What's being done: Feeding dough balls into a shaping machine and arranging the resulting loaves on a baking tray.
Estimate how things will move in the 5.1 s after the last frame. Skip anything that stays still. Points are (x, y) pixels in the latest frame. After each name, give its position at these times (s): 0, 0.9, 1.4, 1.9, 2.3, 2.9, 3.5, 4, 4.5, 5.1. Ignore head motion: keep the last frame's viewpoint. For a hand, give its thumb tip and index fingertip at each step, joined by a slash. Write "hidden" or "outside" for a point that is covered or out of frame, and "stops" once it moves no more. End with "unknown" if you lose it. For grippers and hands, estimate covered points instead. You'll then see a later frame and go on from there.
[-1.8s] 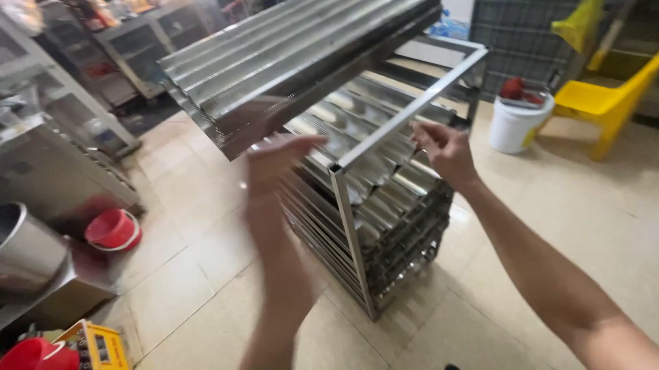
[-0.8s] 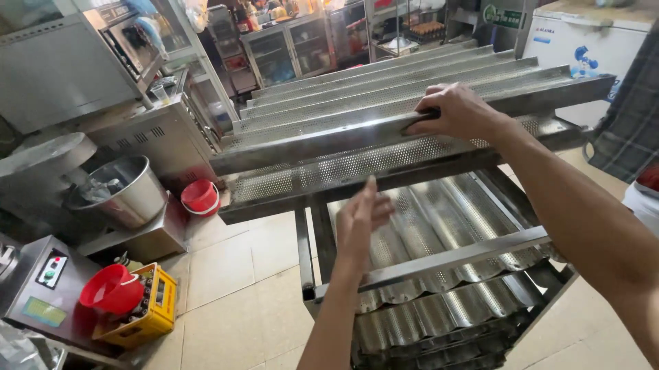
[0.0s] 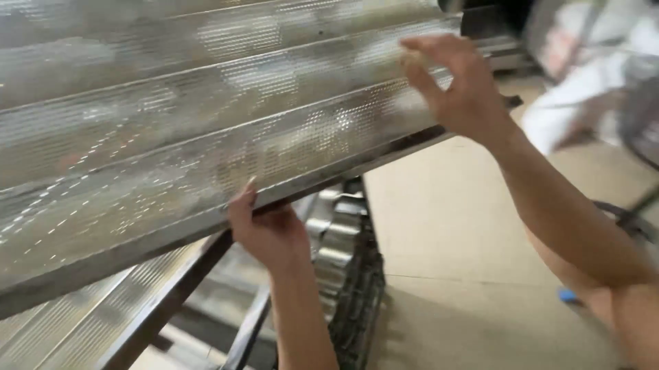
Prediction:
perforated metal baguette tray: (206, 103) outside outside outside hidden hidden hidden hidden hidden hidden
left hand: (246, 195)/(251, 201) outside outside unknown
right hand: (405, 70)/(402, 42) outside outside unknown

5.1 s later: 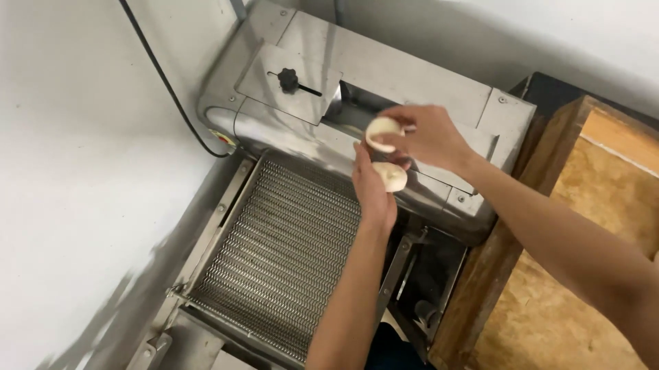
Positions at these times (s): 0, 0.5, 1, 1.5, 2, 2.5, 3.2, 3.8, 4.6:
round dough ball: (389, 177) (393, 148) (375, 132) hidden hidden hidden hidden hidden hidden
round dough ball: hidden hidden hidden outside outside outside (377, 198) (381, 165) hidden
round dough ball: outside outside outside outside outside outside (370, 163) (354, 116) hidden
round dough ball: hidden hidden hidden hidden outside outside (355, 121) hidden hidden
left hand: (355, 145)/(375, 137) (335, 152)/(363, 133) (468, 177)/(471, 158) outside outside outside (352, 160)/(364, 157) (338, 156)/(367, 137) (262, 331)/(291, 301)
right hand: (376, 140)/(375, 115) (386, 158)/(380, 131) (485, 99)/(475, 80) outside outside outside (368, 118)/(362, 111) (376, 126)/(368, 114) (478, 164)/(468, 149)

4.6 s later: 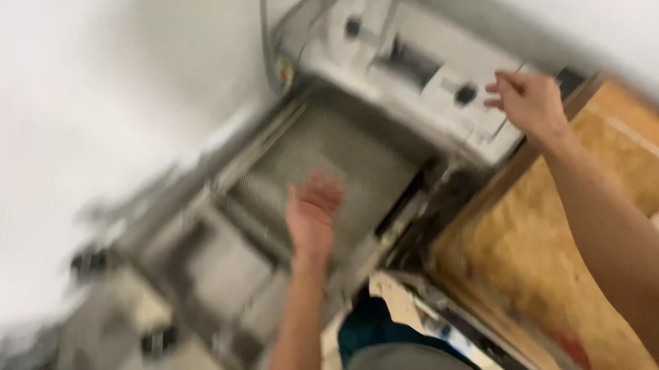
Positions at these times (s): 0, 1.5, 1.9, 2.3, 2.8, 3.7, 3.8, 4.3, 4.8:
left hand: (293, 192)/(321, 177) outside outside outside outside outside outside outside outside
right hand: (497, 89)/(491, 82) outside outside outside outside outside outside outside outside

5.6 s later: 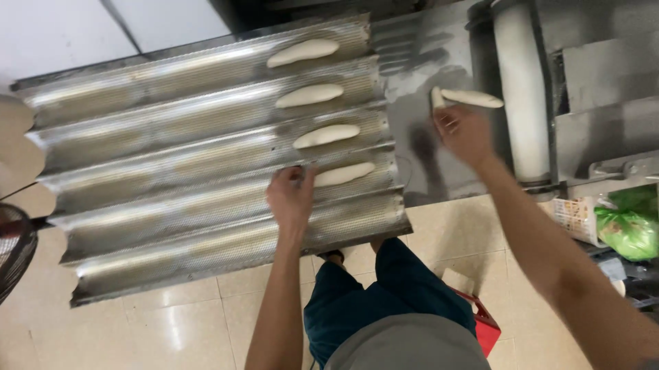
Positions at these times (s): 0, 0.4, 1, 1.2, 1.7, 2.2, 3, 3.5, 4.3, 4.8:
elongated dough loaf: (472, 99) (464, 97) (360, 211) (348, 218) (352, 215) (352, 215) (352, 215) hidden hidden hidden
elongated dough loaf: (438, 103) (438, 103) (438, 103) (438, 103) (441, 106) (303, 85) (190, 70) hidden hidden hidden
left hand: (317, 168)/(305, 174) (374, 146)/(373, 143) (354, 213)/(348, 205) (334, 221)/(332, 216) (373, 148)/(371, 146) (285, 84)/(285, 82) (220, 78)/(218, 76) outside outside outside
right hand: (434, 123)/(434, 112) (471, 113)/(475, 97) (385, 218)/(372, 203) (387, 217)/(381, 204) (439, 118)/(448, 109) (308, 84)/(308, 80) (333, 55)/(328, 39) outside outside outside

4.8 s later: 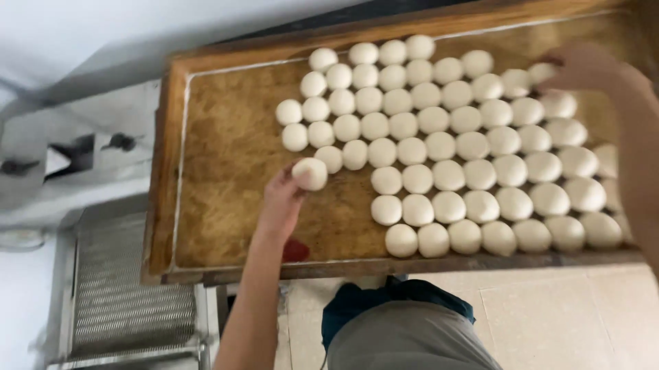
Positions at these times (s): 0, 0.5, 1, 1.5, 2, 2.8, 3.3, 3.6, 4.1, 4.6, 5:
round dough ball: (310, 174) (206, 204) (99, 234) (94, 200) (97, 183) hidden hidden hidden hidden hidden hidden
round dough ball: (328, 159) (338, 163) (86, 205) (57, 181) (63, 173) hidden hidden hidden hidden hidden hidden
round dough ball: (543, 75) (332, 109) (62, 153) hidden hidden hidden hidden hidden hidden hidden hidden
round dough ball: (289, 112) (289, 112) (289, 112) (289, 112) (289, 112) (289, 112) (276, 130) (251, 155) (182, 171) (82, 232) (96, 201)
round dough ball: (295, 137) (295, 137) (295, 137) (295, 137) (295, 137) (295, 137) (295, 137) (295, 137) (194, 158) (61, 210) (48, 168)
round dough ball: (419, 47) (419, 47) hidden hidden hidden hidden (413, 57) (412, 54) (222, 73) (76, 170) hidden
left hand: (301, 173)/(305, 159) (347, 173)/(335, 163) (74, 213)/(80, 201) (52, 191)/(77, 179) (58, 202)/(85, 174) (203, 129)/(216, 117) (284, 135)/(272, 125) (250, 129)/(256, 124) (206, 171)/(203, 151) (53, 215)/(84, 206) (59, 210)/(88, 182)

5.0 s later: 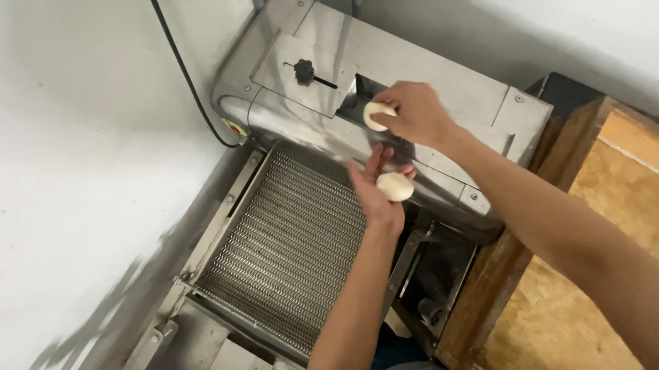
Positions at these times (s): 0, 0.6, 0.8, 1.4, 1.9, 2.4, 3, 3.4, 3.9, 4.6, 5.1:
round dough ball: (394, 186) (375, 113) (373, 131) hidden hidden hidden hidden hidden hidden hidden hidden
left hand: (344, 163)/(379, 145) (352, 164)/(377, 145) (323, 222)/(358, 194) outside outside outside outside outside outside outside outside
right hand: (377, 118)/(374, 101) (375, 119)/(376, 101) (415, 108)/(412, 89) outside outside outside outside outside outside outside outside

